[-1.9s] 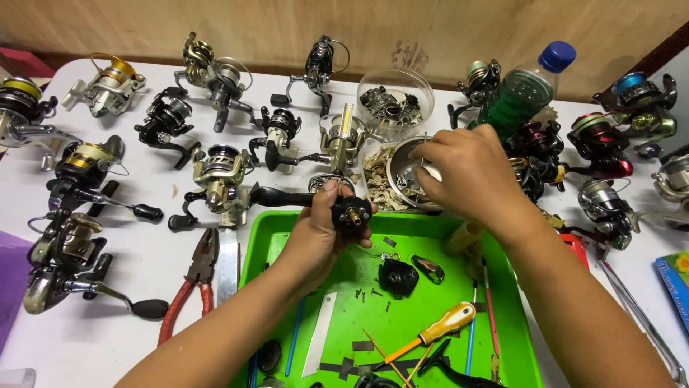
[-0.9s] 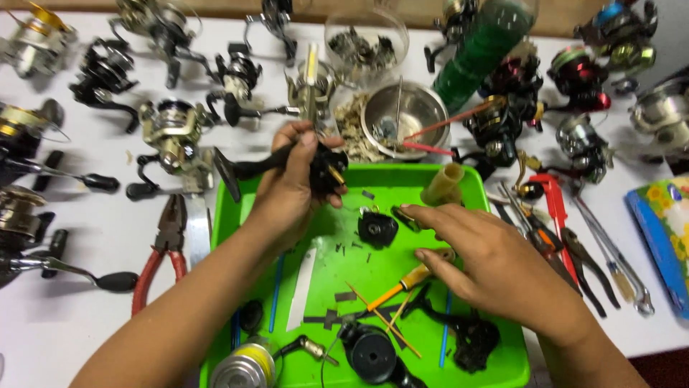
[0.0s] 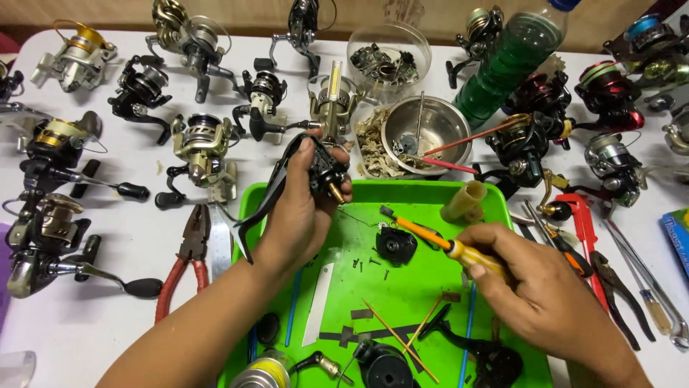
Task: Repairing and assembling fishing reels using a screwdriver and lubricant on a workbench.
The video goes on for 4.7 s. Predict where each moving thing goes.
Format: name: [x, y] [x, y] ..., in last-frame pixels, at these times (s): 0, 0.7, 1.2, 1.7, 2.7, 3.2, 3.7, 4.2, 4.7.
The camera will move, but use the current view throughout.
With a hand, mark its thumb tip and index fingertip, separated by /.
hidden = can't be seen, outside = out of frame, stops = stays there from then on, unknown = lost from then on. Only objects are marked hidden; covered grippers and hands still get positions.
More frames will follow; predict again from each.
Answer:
black fishing reel body: [312, 170] [306, 170] [308, 169] [307, 170] [300, 173] [284, 189] [286, 192] [298, 182] [304, 187]
yellow and orange screwdriver: [456, 250] [406, 237] [408, 235] [408, 237] [409, 245] [401, 259] [401, 260] [406, 249] [413, 250]
left hand: [305, 145]/[322, 139] [309, 151]/[312, 137] [309, 154]/[310, 138] [310, 155]/[307, 136] [300, 156]/[301, 141] [291, 183]/[279, 156] [292, 185]/[277, 162] [306, 175]/[292, 150] [315, 184]/[293, 155]
right hand: [473, 266]/[460, 245] [418, 256]/[400, 219] [419, 255]/[402, 217] [422, 255]/[402, 220] [420, 262]/[396, 229] [414, 267]/[383, 238] [404, 272]/[391, 238] [403, 257]/[380, 258] [412, 250]/[392, 266]

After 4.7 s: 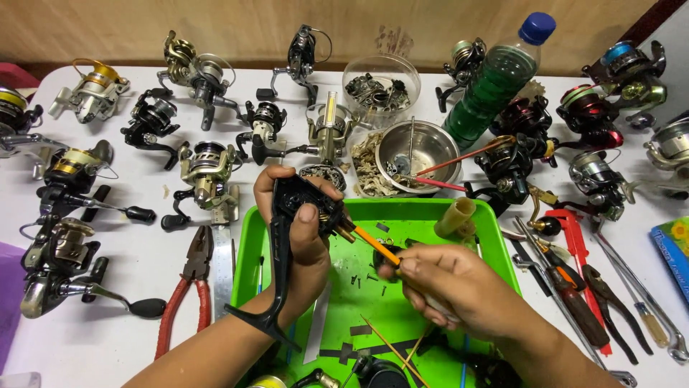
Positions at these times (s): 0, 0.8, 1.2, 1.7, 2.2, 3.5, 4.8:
yellow and orange screwdriver: [404, 265] [405, 261] [402, 257] [410, 254] [407, 247] [408, 248] [410, 263]
right hand: [403, 266]/[385, 282] [401, 277]/[396, 256] [404, 262]/[383, 276] [423, 254]/[400, 243] [403, 261]/[409, 238] [402, 256]/[409, 229] [424, 266]/[387, 242]

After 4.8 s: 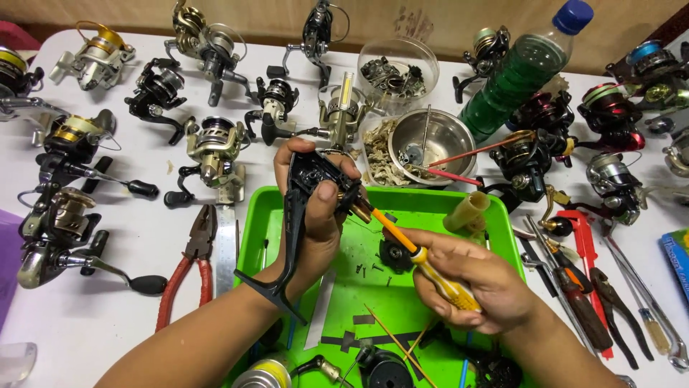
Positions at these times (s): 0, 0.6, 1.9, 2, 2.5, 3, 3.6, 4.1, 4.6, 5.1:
yellow and orange screwdriver: [421, 257] [419, 239] [420, 250] [418, 252] [417, 257] [420, 241] [425, 241] [420, 251] stops
right hand: [436, 260]/[398, 233] [416, 255]/[399, 222] [418, 263]/[395, 229] [414, 263]/[396, 231] [412, 267]/[400, 235] [412, 256]/[411, 234] [416, 258]/[415, 229] [409, 269]/[416, 244] [426, 262]/[412, 243] [433, 251]/[410, 246]

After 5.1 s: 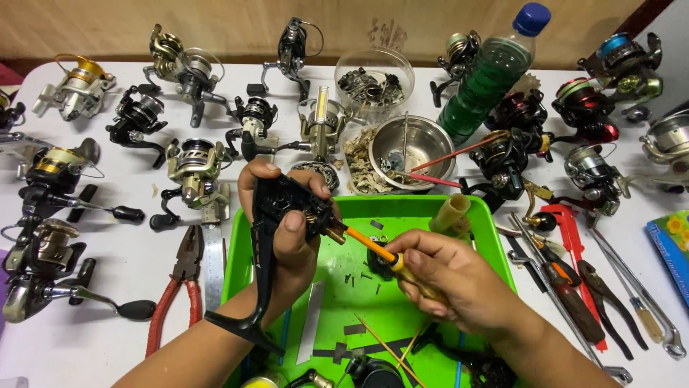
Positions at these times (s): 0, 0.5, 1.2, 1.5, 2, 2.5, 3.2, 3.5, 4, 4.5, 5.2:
black fishing reel body: [283, 208] [289, 202] [290, 198] [289, 201] [292, 199] [293, 197] [326, 225] [326, 221] [322, 221] [294, 196] [280, 193]
yellow and orange screwdriver: [397, 263] [398, 268] [397, 264] [397, 265] [397, 265] [399, 265] [413, 204] [410, 203] [410, 200] [430, 223] [378, 258]
left hand: [298, 214]/[276, 179] [302, 206]/[283, 173] [306, 190]/[296, 163] [317, 198]/[292, 170] [321, 198]/[294, 169] [322, 197]/[296, 167] [363, 235]/[351, 202] [361, 234]/[350, 198] [355, 231]/[343, 197] [308, 186]/[299, 164] [302, 186]/[280, 163]
right hand: [410, 258]/[389, 254] [399, 281]/[384, 253] [392, 277]/[384, 247] [390, 279]/[381, 248] [391, 278]/[381, 247] [392, 278]/[381, 248] [366, 218]/[386, 208] [366, 228]/[387, 206] [361, 225]/[392, 207] [397, 223]/[386, 174] [375, 278]/[364, 237]

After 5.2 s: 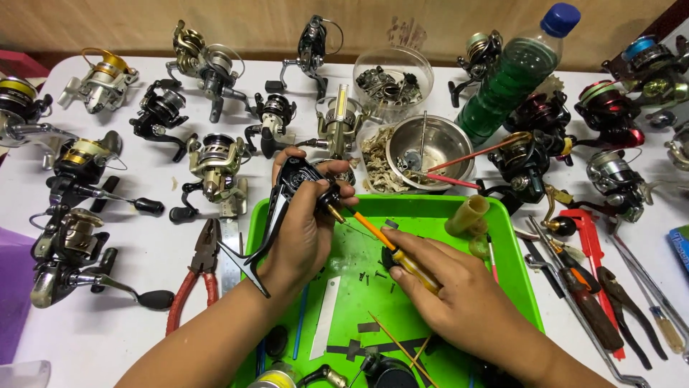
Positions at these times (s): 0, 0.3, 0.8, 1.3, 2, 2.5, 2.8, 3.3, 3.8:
right hand: [396, 275]/[386, 234] [392, 274]/[382, 233] [408, 260]/[376, 258] [405, 261]/[381, 259] [409, 263]/[391, 244] [411, 254]/[386, 262] [405, 255]/[409, 230] [406, 259]/[406, 240] [406, 258]/[406, 243]

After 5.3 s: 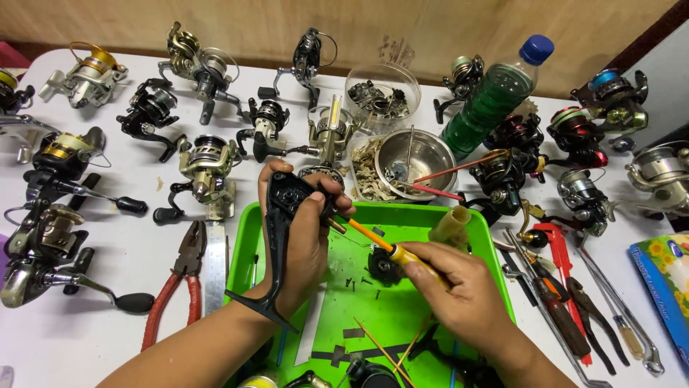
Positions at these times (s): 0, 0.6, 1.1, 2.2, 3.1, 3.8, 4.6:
black fishing reel body: [292, 203] [291, 201] [295, 190] [292, 174] [297, 176] [296, 174] [290, 174]
yellow and orange screwdriver: [398, 254] [397, 258] [405, 240] [396, 218] [399, 218] [396, 218] [398, 225]
left hand: [319, 195]/[294, 174] [318, 193]/[291, 172] [321, 185]/[296, 159] [314, 167]/[291, 144] [314, 155]/[298, 149] [314, 155]/[297, 148] [294, 151]/[291, 151]
right hand: [406, 268]/[396, 247] [407, 280]/[396, 254] [406, 258]/[403, 232] [397, 238]/[396, 213] [398, 238]/[401, 210] [396, 236]/[394, 210] [398, 239]/[396, 218]

